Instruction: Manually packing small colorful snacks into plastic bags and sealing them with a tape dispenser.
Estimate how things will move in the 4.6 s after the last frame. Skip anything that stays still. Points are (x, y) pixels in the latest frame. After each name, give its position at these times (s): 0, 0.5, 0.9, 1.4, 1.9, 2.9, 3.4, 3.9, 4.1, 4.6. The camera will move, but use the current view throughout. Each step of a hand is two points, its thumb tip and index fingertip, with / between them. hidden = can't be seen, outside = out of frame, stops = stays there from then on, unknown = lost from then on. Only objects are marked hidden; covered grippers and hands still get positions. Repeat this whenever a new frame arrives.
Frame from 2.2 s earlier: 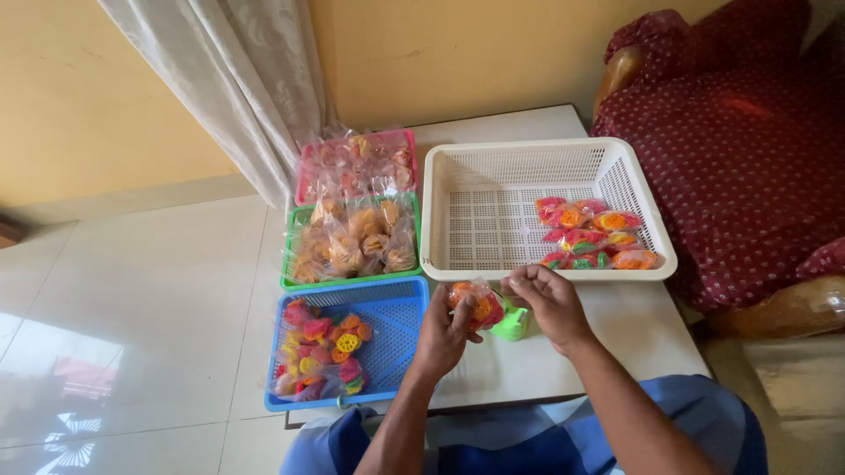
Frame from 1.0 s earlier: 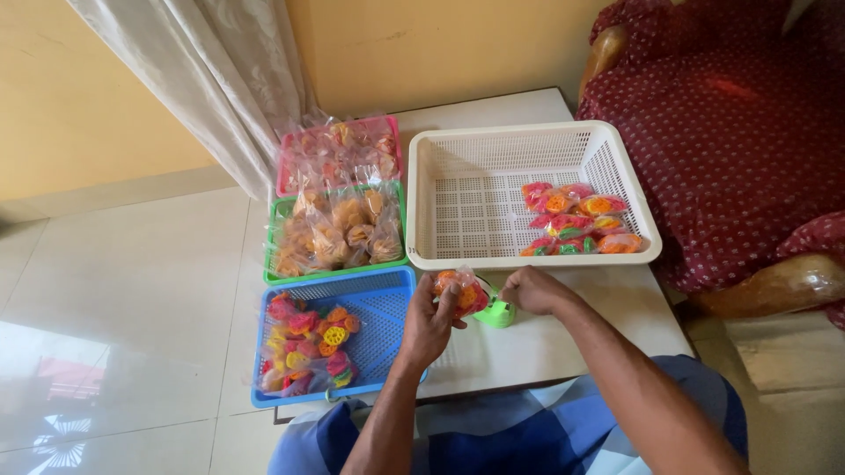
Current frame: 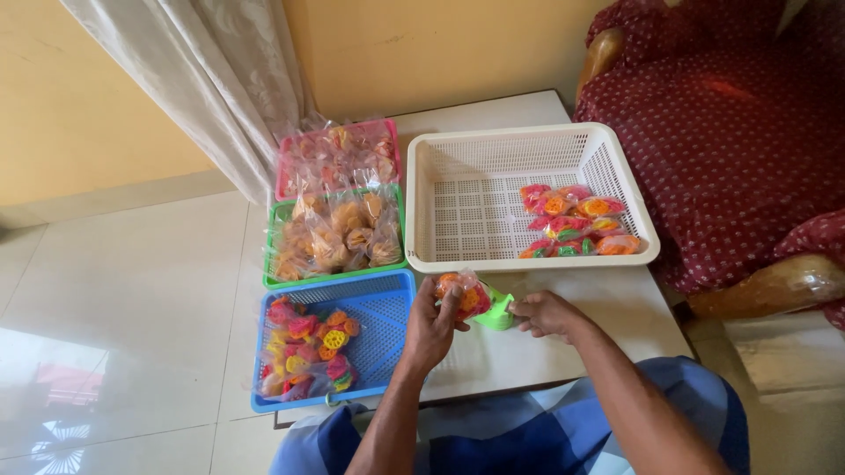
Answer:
small plastic bag of orange and pink snacks: (465, 294) (463, 293) (461, 288) (458, 286) (465, 287) (461, 286) (468, 289) (493, 296) (513, 289) (571, 201)
left hand: (456, 285)/(457, 273) (450, 282)/(455, 272) (451, 284)/(452, 269) (463, 290)/(454, 265) (470, 298)/(464, 275) (458, 291)/(454, 279) (459, 289)/(461, 276) (489, 300)/(496, 285) (509, 298)/(507, 278) (556, 230)/(556, 203)
right hand: (509, 306)/(513, 314) (511, 312)/(516, 317) (516, 310)/(521, 322) (477, 286)/(479, 300) (473, 286)/(477, 298) (468, 310)/(482, 294) (484, 280)/(493, 279) (489, 312)/(491, 275) (507, 304)/(502, 265) (583, 214)/(566, 188)

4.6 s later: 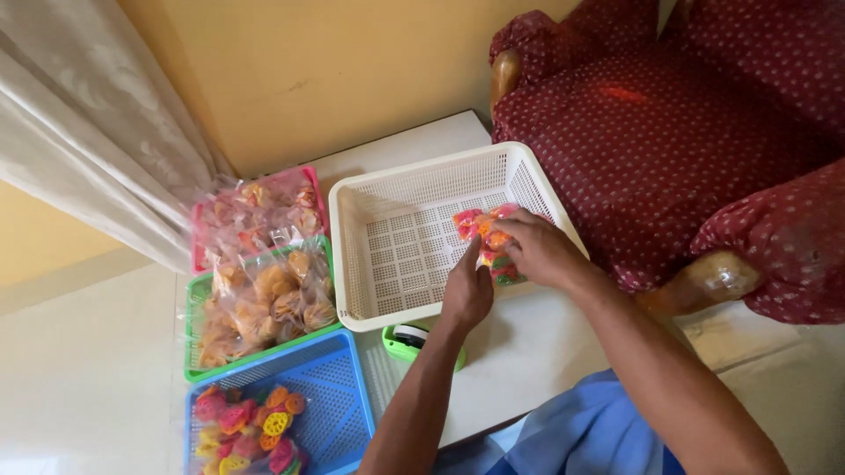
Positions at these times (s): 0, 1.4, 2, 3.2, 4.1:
small plastic bag of orange and pink snacks: (494, 234) (500, 230) (520, 236) stops
small plastic bag of red, orange and yellow wheel snacks: (277, 416) (277, 416) (277, 416) (259, 423) (326, 392)
left hand: (484, 267)/(480, 238) (491, 279)/(480, 242) (374, 395)/(378, 366) (217, 438)/(226, 424) (297, 417)/(290, 368)
right hand: (507, 246)/(486, 222) (524, 249)/(504, 223) (415, 336)/(399, 325) (267, 431)/(264, 423) (324, 360)/(315, 370)

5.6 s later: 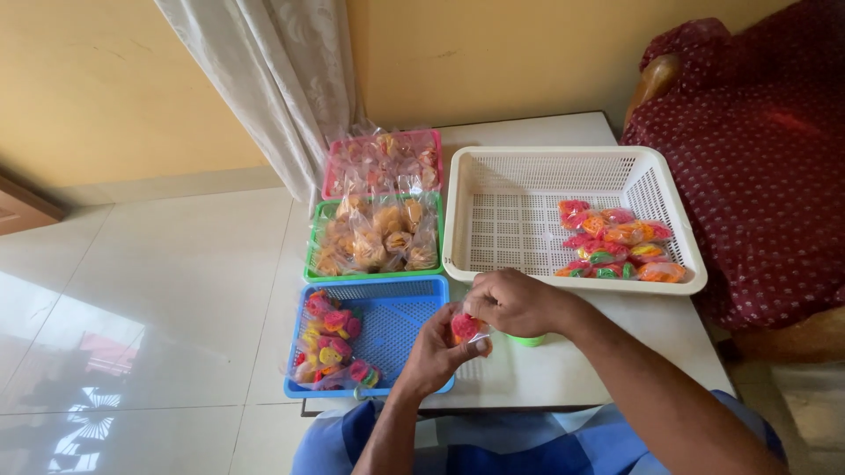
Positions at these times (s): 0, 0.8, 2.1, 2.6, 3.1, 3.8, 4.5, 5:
small plastic bag of red, orange and yellow wheel snacks: (469, 330) (467, 325) (477, 327) (500, 321) (536, 308) (520, 325) (505, 340) (504, 345)
left hand: (486, 339)/(482, 318) (474, 329)/(474, 315) (483, 328)/(482, 313) (500, 321)/(500, 310) (533, 301)/(533, 283) (501, 285)/(523, 299) (497, 298)/(501, 297) (494, 298)/(495, 300)
right hand: (467, 305)/(490, 322) (493, 325)/(493, 321) (515, 322)/(520, 322) (538, 281)/(541, 288) (547, 292)/(541, 281) (520, 306)/(521, 289) (511, 312)/(509, 310) (513, 327)/(502, 314)

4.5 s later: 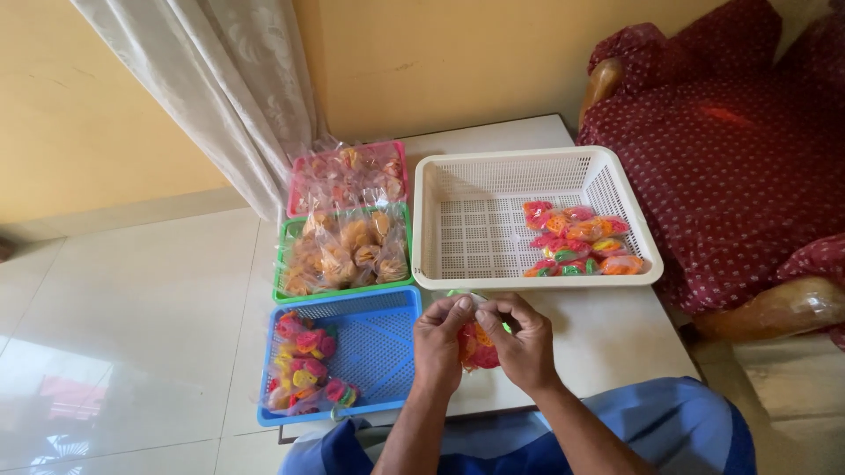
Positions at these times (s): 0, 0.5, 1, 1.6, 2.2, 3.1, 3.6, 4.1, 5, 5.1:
left hand: (468, 302)/(471, 301) (465, 303)/(466, 304) (480, 309)/(482, 306) (473, 313)/(474, 307) (486, 310)/(475, 320) (474, 310)/(477, 320) (467, 314)/(471, 313) (476, 318)/(478, 317) (485, 333)/(485, 317) (481, 329)/(481, 312)

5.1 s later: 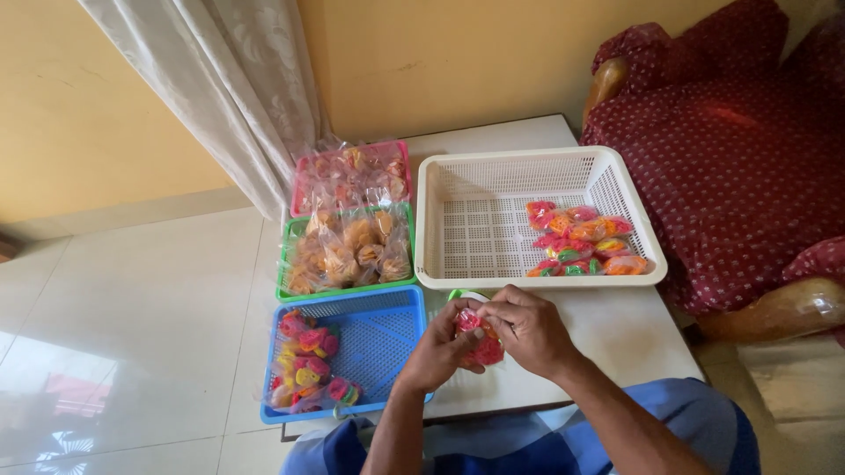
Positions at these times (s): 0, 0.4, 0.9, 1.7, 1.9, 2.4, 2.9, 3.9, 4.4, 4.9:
small plastic bag of red, orange and yellow wheel snacks: (479, 338) (476, 333) (476, 331) (467, 313) stops
left hand: (484, 328)/(485, 311) (476, 319)/(474, 315) (471, 306)/(483, 310) (468, 308)/(467, 299) (466, 305)/(466, 300) (462, 303)/(462, 292) (463, 304)/(462, 292) (467, 304)/(467, 292) (463, 304)/(463, 293) (460, 302)/(462, 291)
right hand: (486, 316)/(477, 310) (495, 316)/(475, 309) (490, 319)/(478, 318) (485, 301)/(479, 300) (479, 303)/(483, 309) (529, 303)/(524, 303) (510, 314)/(513, 317) (527, 322)/(535, 333) (519, 323)/(523, 334) (521, 329)/(523, 337)

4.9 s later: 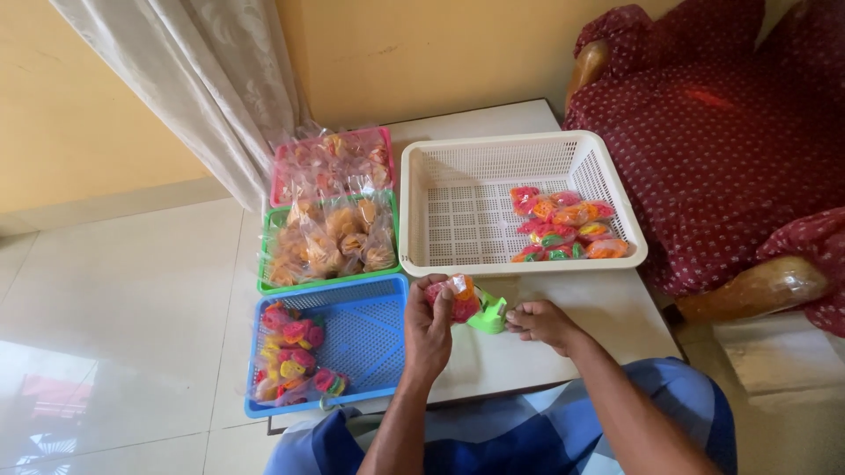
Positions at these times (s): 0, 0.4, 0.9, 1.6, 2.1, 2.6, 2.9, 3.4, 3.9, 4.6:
small plastic bag of red, orange and yellow wheel snacks: (454, 298) (453, 299) (456, 296) (459, 294) (459, 295) (456, 298) (461, 303) (469, 306) (502, 304) (562, 202)
left hand: (445, 289)/(446, 278) (443, 290)/(443, 277) (448, 293)/(448, 277) (461, 307)/(463, 286) (458, 304)/(457, 279) (453, 296)/(447, 272) (455, 298)/(448, 272) (462, 298)/(454, 273) (497, 307)/(497, 298) (566, 208)/(553, 183)
right hand: (506, 314)/(508, 323) (510, 320)/(511, 330) (486, 303)/(484, 314) (472, 296)/(465, 306) (466, 297)/(476, 320) (479, 293)/(489, 299) (474, 287)/(468, 289) (480, 293)/(478, 298) (495, 313)/(495, 313) (572, 202)/(563, 184)

